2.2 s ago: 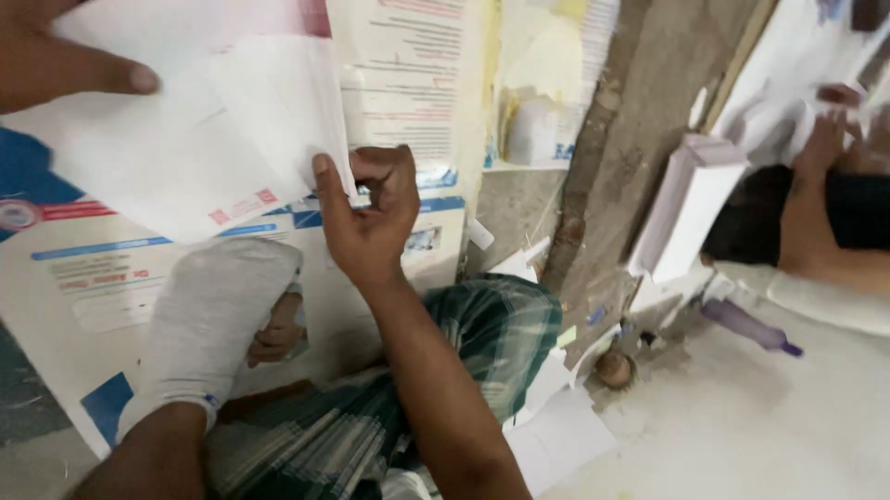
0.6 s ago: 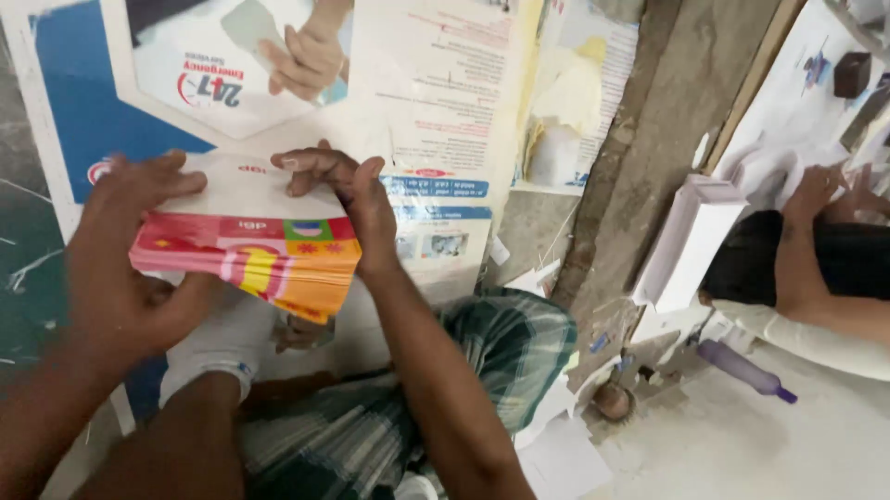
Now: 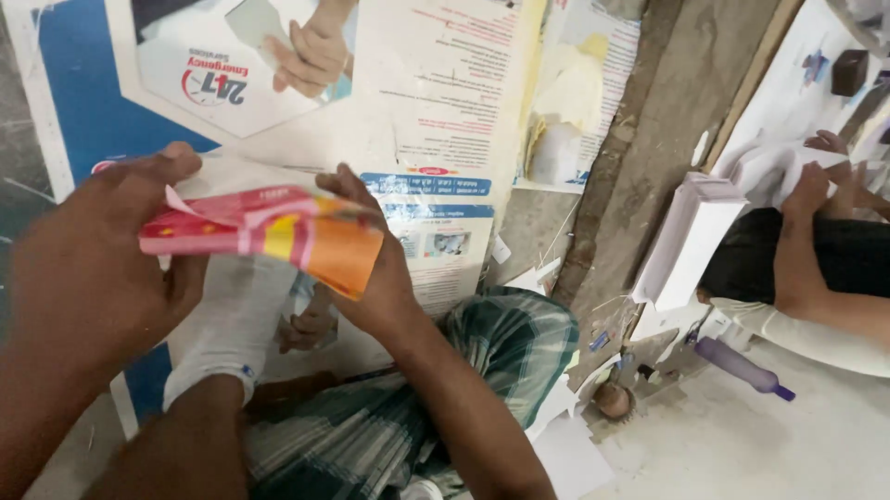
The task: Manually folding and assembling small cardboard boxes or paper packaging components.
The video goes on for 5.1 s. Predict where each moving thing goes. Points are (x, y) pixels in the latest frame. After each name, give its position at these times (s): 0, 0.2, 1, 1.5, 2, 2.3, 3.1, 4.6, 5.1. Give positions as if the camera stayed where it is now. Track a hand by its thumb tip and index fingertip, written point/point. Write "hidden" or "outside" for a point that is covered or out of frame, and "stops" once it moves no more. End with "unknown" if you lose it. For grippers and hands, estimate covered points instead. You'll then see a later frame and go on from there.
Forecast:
stack of white envelopes with colorful print: (264, 222) (277, 220) (301, 161) (376, 76) (399, 142) (377, 111) (418, 165) (399, 167) (436, 170)
left hand: (200, 239)/(178, 165) (220, 237)/(197, 169) (236, 167)/(197, 137) (335, 110)/(316, 92) (346, 150)/(339, 88) (427, 191)/(521, 120) (376, 159)/(361, 101) (335, 192)/(392, 143) (370, 175)/(421, 148)
right hand: (297, 253)/(363, 151) (299, 245)/(325, 182) (383, 232)/(427, 158) (403, 157)/(432, 132) (400, 144)/(410, 132) (400, 163)/(411, 133) (426, 183)/(429, 179) (438, 191)/(435, 205) (457, 203)/(464, 235)

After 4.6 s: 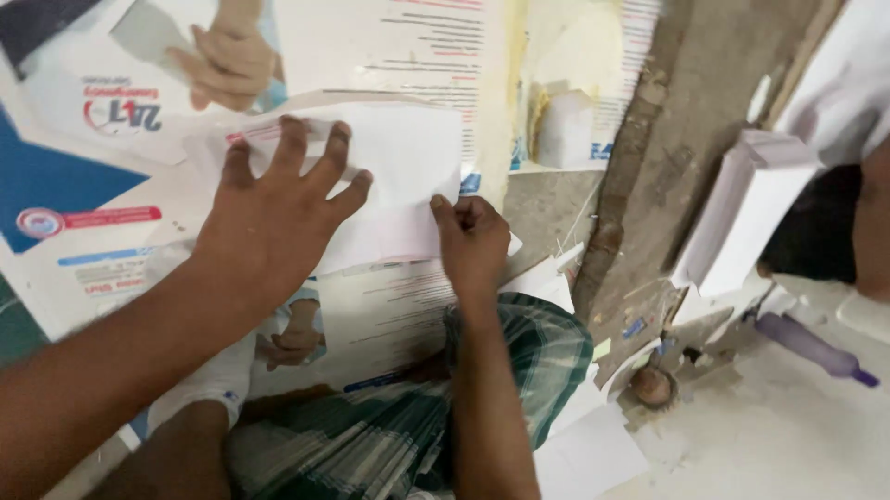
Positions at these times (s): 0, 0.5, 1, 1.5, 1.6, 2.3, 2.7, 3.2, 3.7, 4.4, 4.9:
stack of white envelopes with colorful print: (355, 187) (387, 180) (386, 180) (380, 205) (379, 194) (388, 186) (376, 181) stops
white glue applicator block: (563, 128) (563, 128) (563, 128) (563, 128) (563, 128) (614, 89) (542, 179) (439, 169) (432, 144) (556, 110) (558, 113)
left hand: (291, 219)/(351, 156) (330, 194)/(389, 156) (345, 209)/(377, 168) (334, 219)/(363, 179) (326, 214)/(355, 175) (331, 203)/(375, 153) (381, 212)/(363, 168) (393, 218)/(390, 103) (390, 228)/(367, 102) (386, 214)/(366, 85) (394, 216)/(379, 91)
right hand: (420, 198)/(421, 212) (448, 207)/(458, 242) (367, 215)/(382, 229) (471, 322)/(459, 307) (499, 330)/(484, 314) (613, 90)/(646, 70) (535, 181)/(571, 151) (450, 184)/(490, 154) (413, 184)/(446, 147) (565, 138)/(604, 123) (609, 398)/(618, 384)

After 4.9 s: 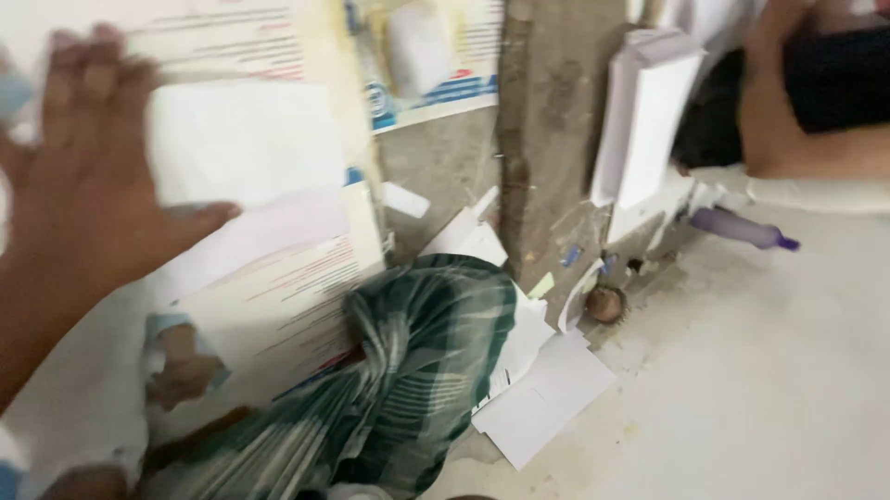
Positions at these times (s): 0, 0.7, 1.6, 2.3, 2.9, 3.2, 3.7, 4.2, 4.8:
black smartphone: hidden (531, 381) (491, 377) stops
left hand: (224, 218)/(130, 78) (194, 225)/(102, 172) (241, 224)/(115, 77) (227, 219)/(117, 82) (228, 221)/(114, 81) (227, 211)/(118, 74) (232, 191)/(118, 84) (235, 208)/(107, 55) (242, 234)/(110, 72)
right hand: (509, 334)/(520, 315) (537, 413)/(515, 406) (561, 383)/(570, 380) (240, 192)/(183, 118) (308, 162)/(288, 71) (350, 161)/(338, 67) (316, 200)/(322, 133) (323, 200)/(362, 132) (353, 189)/(333, 104)

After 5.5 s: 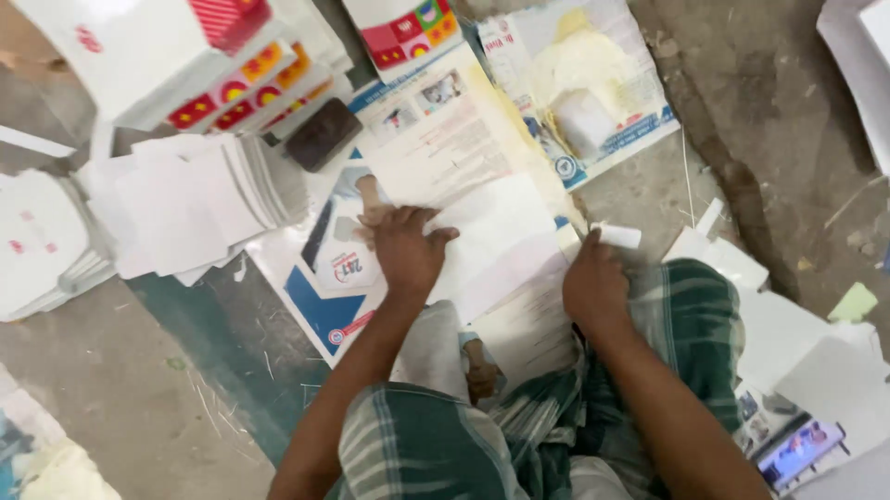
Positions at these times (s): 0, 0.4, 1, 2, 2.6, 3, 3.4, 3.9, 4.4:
stack of white envelopes with colorful print: (487, 247) (488, 252) (504, 242) (467, 252) (450, 281) (455, 284) (439, 283) stops
single white envelope: hidden (288, 271) (262, 295) stops
left hand: (455, 231)/(434, 215) (240, 280)/(224, 280) (481, 239)/(444, 200) (429, 283)/(425, 257) (400, 265)/(418, 240) (406, 291)/(421, 276) (440, 280)/(451, 275) (406, 289)/(419, 269) (403, 297)/(418, 275)
right hand: (579, 271)/(601, 234) (513, 308)/(497, 289) (483, 294)/(476, 276) (501, 272)/(512, 255) (491, 346)/(501, 351) (501, 260)/(495, 249) (488, 261)/(480, 249) (492, 262)/(487, 252) (480, 269)/(472, 253)

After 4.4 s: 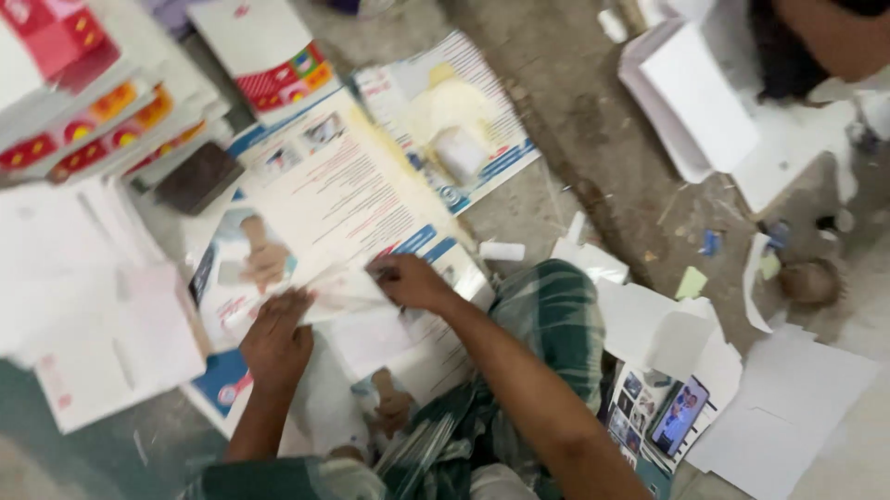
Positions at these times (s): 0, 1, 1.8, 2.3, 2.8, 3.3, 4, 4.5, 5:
stack of white envelopes with colorful print: (348, 308) (348, 305) (353, 307) (343, 306) (348, 301) (336, 308) (330, 299) stops
left hand: (297, 320)/(310, 294) (305, 305)/(314, 282) (304, 301)/(310, 284) (301, 311)/(299, 290) (298, 320)/(298, 298) (304, 317)/(301, 298) (297, 312)/(293, 297) stops

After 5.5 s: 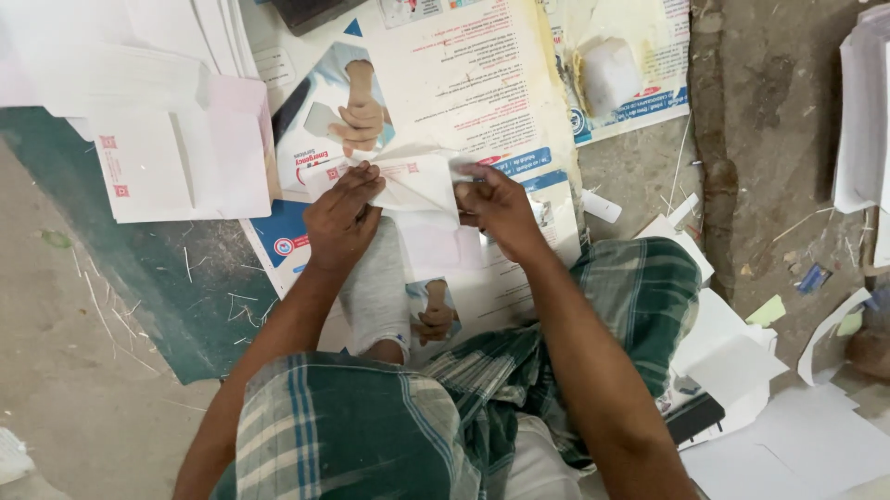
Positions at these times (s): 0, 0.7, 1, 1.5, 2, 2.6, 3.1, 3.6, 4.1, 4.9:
stack of white envelopes with colorful print: (413, 199) (414, 200) (418, 202) (424, 206) (435, 204) (402, 207) (407, 203) (426, 226) (408, 208) (402, 216)
right hand: (460, 197)/(458, 179) (454, 195)/(450, 176) (453, 198)/(452, 182) (448, 209)/(443, 186) (468, 200)/(466, 184) (446, 211)/(445, 185) (445, 226)/(446, 216) (449, 211)/(443, 194) (446, 214)/(443, 196) (427, 208)/(431, 191)

